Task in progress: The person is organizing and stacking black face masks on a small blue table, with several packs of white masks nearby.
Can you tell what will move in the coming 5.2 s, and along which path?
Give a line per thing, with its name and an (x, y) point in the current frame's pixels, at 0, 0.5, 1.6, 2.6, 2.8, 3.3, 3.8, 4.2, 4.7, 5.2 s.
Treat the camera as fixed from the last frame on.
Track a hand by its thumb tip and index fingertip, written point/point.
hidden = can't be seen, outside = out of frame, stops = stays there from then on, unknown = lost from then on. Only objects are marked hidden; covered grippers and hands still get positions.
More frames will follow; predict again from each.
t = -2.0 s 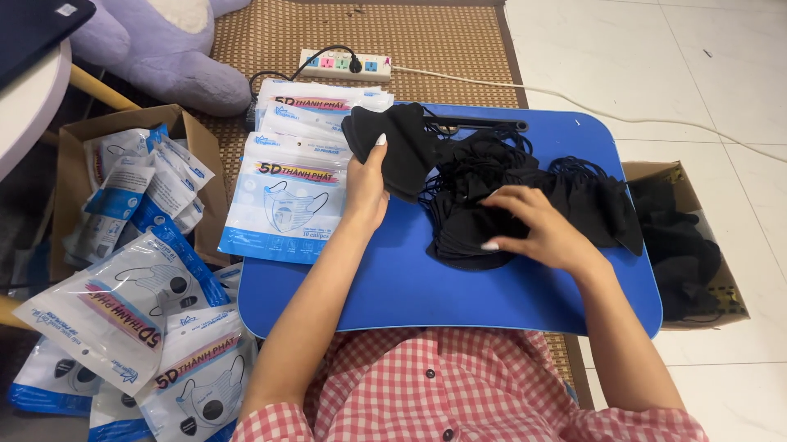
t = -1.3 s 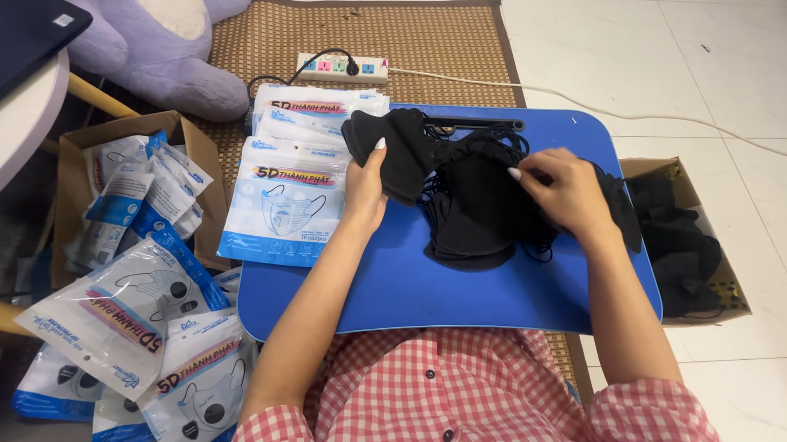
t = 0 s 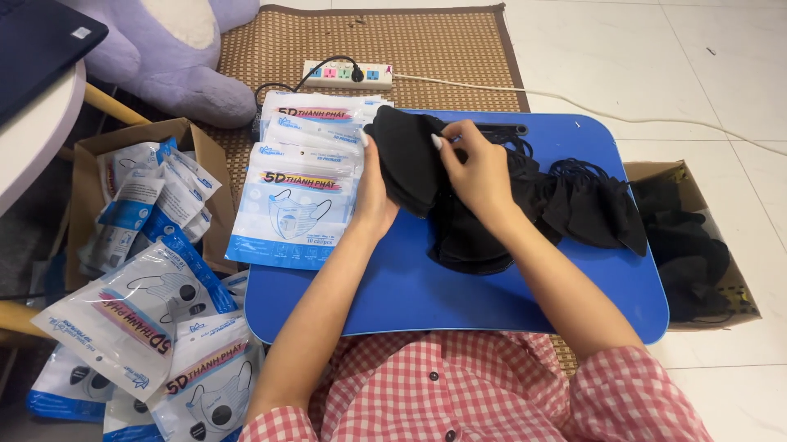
black face mask: (479, 222) (479, 222) (481, 148) (413, 161) hidden hidden hidden hidden hidden hidden
black face mask: hidden hidden hidden hidden hidden (478, 222) (477, 217) (473, 214) (488, 169) (418, 156)
left hand: (368, 124)/(396, 127) (399, 143)/(388, 144) (401, 144)/(391, 145) (368, 127)/(410, 125) (397, 139)/(394, 135) (385, 134)/(377, 138) (387, 135)/(378, 142) (389, 134)/(378, 141) (389, 136)/(379, 143) (379, 128)/(406, 131)
right hand: (439, 141)/(444, 135) (483, 125)/(499, 97) (514, 129)/(517, 119) (443, 136)/(428, 146) (485, 131)/(465, 126) (486, 217)/(490, 182) (493, 194)/(496, 186) (481, 214)/(494, 194) (515, 165)/(525, 158) (440, 151)/(455, 148)

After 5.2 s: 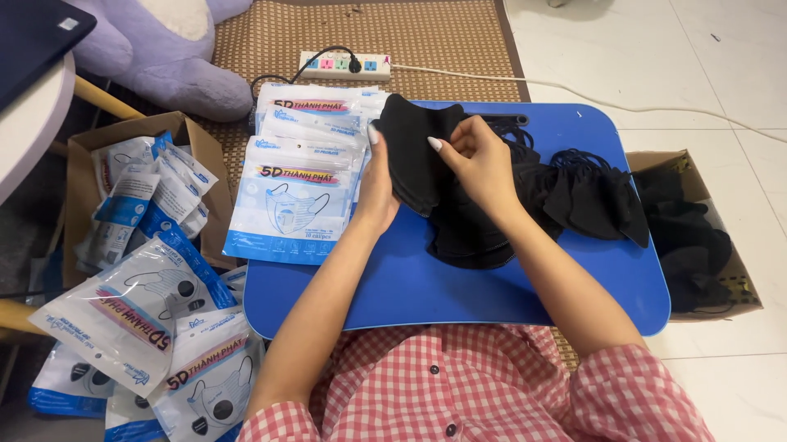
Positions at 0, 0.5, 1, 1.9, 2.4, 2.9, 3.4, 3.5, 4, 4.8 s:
stack of black face masks: (409, 157) (392, 147) (394, 148) (401, 160) (390, 145) (392, 147) (412, 159) (411, 154) (423, 167) (407, 155)
black face mask: hidden (471, 213) (468, 207) (440, 148) (399, 146) hidden hidden hidden hidden hidden
black face mask: hidden hidden hidden hidden (474, 223) (475, 222) (426, 155) (418, 155) hidden hidden
left hand: (374, 122)/(402, 124) (383, 129)/(376, 132) (385, 131)/(377, 134) (394, 126)/(401, 134) (380, 130)/(373, 131) (383, 133)/(376, 133) (400, 120)/(414, 136) (430, 140)/(411, 134) (434, 182)/(418, 148) (430, 173)/(403, 144)
right hand: (438, 144)/(453, 141) (478, 190)/(477, 161) (476, 196)/(477, 181) (472, 134)/(476, 133) (474, 191)/(475, 175) (482, 197)/(488, 192) (451, 141)/(461, 135) (440, 144)/(452, 136) (392, 200)/(411, 148) (411, 177)/(420, 135)

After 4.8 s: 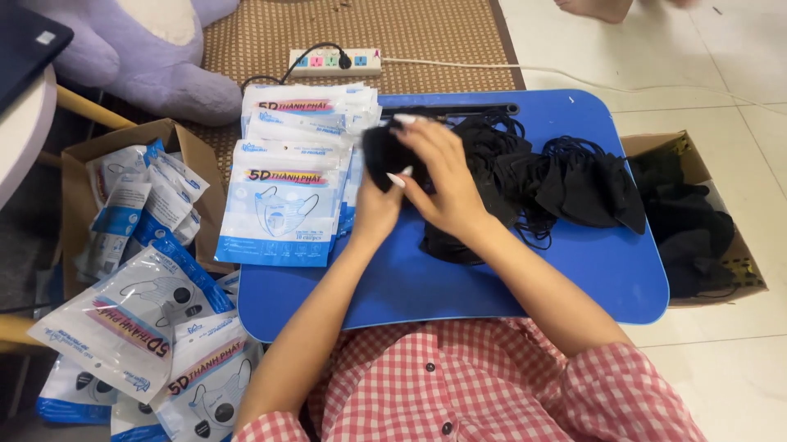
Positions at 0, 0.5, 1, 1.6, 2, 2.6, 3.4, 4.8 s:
stack of black face masks: (391, 152) (393, 130) (394, 132) (397, 135) stops
left hand: (418, 169)/(389, 140) (394, 165)/(399, 141) (389, 159)/(402, 141) (387, 159)/(402, 143) (386, 160)/(401, 145) (385, 156)/(401, 145) (390, 157)/(402, 145) (378, 153)/(396, 144)
right hand: (393, 175)/(398, 132) (401, 182)/(408, 137) (401, 185)/(419, 129) (445, 166)/(425, 131) (409, 176)/(425, 131) (445, 158)/(447, 114) (408, 180)/(420, 131) (470, 153)/(485, 103)

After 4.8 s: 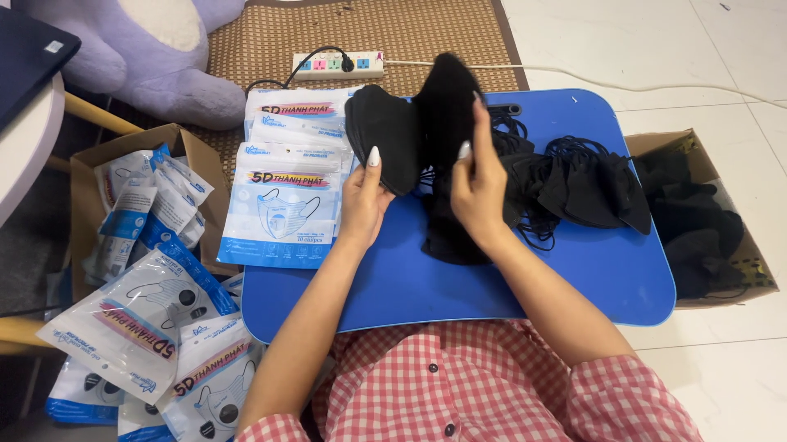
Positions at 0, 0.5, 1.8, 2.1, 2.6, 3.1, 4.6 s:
left hand: (377, 154)/(395, 145) (392, 157)/(402, 146) (389, 153)/(406, 150) (386, 156)/(402, 150) (386, 154)/(399, 149) (385, 167)/(398, 162) (383, 159)/(398, 151)
right hand: (469, 153)/(483, 103) (402, 180)/(416, 133) (407, 177)/(412, 134) (431, 168)/(422, 134) (426, 168)/(407, 142) (413, 172)/(409, 139) (431, 180)/(412, 143)

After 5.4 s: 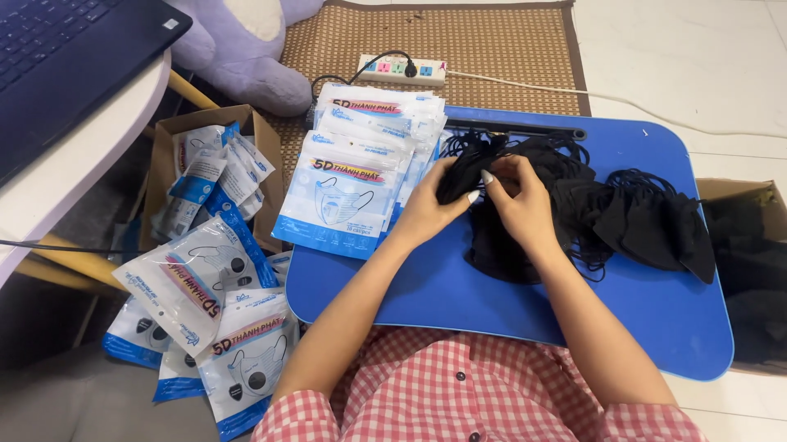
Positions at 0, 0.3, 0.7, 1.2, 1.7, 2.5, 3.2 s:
stack of black face masks: (466, 172) (472, 175) (474, 189) (477, 186) (477, 178) (487, 196) (503, 182)
left hand: (472, 194)/(468, 158) (470, 192)/(465, 169) (478, 199)/(479, 172) (479, 202)/(476, 169) (483, 191)/(482, 171) (458, 192)/(457, 179) (351, 168)/(354, 133)
right hand: (487, 174)/(497, 161) (493, 170)/(518, 126) (463, 193)/(479, 163) (462, 189)/(481, 150) (480, 178)/(493, 153) (492, 179)/(506, 161) (522, 158)/(527, 153)

